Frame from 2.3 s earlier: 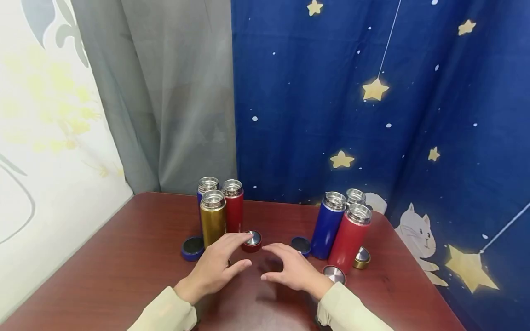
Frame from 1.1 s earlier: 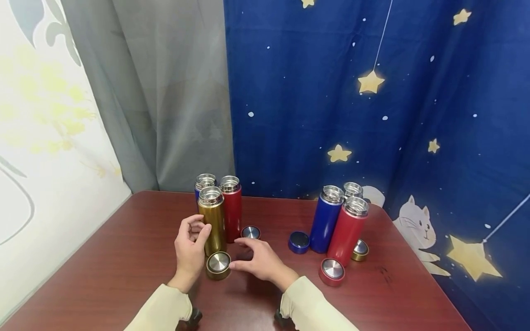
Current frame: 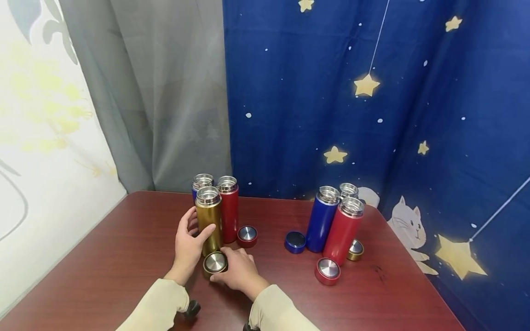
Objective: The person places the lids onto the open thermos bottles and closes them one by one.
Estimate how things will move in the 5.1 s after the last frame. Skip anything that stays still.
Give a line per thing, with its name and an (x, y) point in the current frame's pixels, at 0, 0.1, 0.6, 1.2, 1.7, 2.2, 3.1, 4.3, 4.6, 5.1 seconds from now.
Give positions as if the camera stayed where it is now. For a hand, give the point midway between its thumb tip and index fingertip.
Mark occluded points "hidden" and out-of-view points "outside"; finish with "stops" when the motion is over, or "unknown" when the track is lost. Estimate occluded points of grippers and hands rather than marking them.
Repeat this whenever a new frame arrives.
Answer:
gold thermos bottle: (210, 222) (210, 222) (210, 222) (210, 223) (211, 226) (211, 228) (215, 231) (220, 235) stops
gold lid with steel top: (215, 265) (216, 265) (218, 266) (223, 261) (230, 252) (235, 235) (242, 223) (232, 203) (227, 199) (218, 199)
left hand: (198, 215) (199, 216) (202, 220) (202, 219) (201, 221) (202, 223) (205, 226) (211, 229) stops
right hand: (210, 265) (210, 266) (213, 266) (217, 261) (224, 250) (228, 235) (236, 222) (224, 202) (220, 198) (209, 200)

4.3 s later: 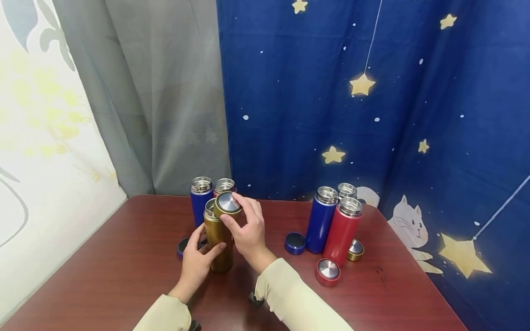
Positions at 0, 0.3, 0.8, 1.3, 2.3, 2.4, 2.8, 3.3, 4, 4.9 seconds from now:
gold lid with steel top: (229, 206) (224, 202) (215, 202) (215, 207) stops
left hand: (210, 232) (210, 232) (210, 233) (210, 232) (211, 218) stops
right hand: (222, 204) (217, 201) (207, 203) (207, 206) (208, 208) (207, 208) (205, 207) (208, 208) (205, 210) (210, 205)

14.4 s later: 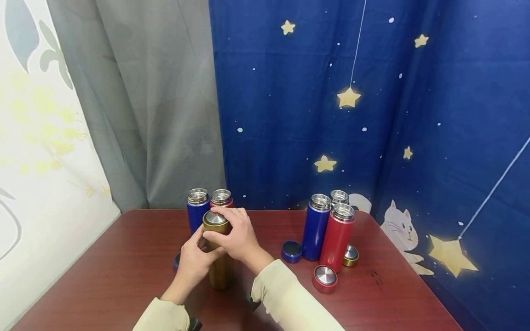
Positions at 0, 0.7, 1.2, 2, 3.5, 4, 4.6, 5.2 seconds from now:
gold thermos bottle: (219, 260) (220, 262) (220, 262) (219, 262) (198, 264) (187, 267) (175, 269) (159, 269)
gold lid with steel top: (216, 222) (218, 223) (218, 223) (216, 223) (194, 224) (181, 227) (168, 229) (150, 228)
left hand: (215, 234) (216, 238) (215, 236) (214, 235) (189, 238) (178, 240) (164, 243) (148, 243)
right hand: (202, 222) (207, 225) (206, 225) (205, 226) (224, 230) (231, 236) (236, 242) (236, 249)

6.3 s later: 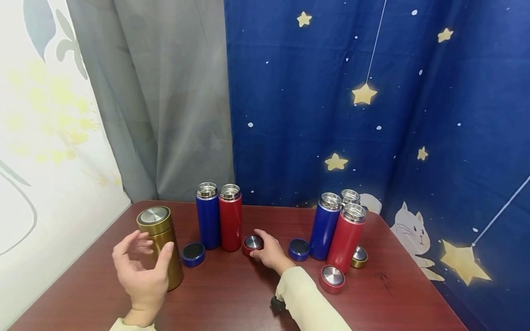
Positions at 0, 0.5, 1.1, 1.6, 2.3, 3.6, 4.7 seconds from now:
red thermos bottle: (230, 219) (230, 219) (230, 219) (230, 219) (232, 217) (240, 220) (250, 229)
red lid with steel top: (253, 245) (258, 240) (259, 232) (260, 228) (259, 222) (260, 202) (262, 197)
left hand: (148, 238) (197, 235) (209, 226) (217, 221) (223, 217) (232, 218) (242, 226)
right hand: (248, 243) (250, 239) (251, 232) (252, 228) (254, 222) (256, 202) (255, 195)

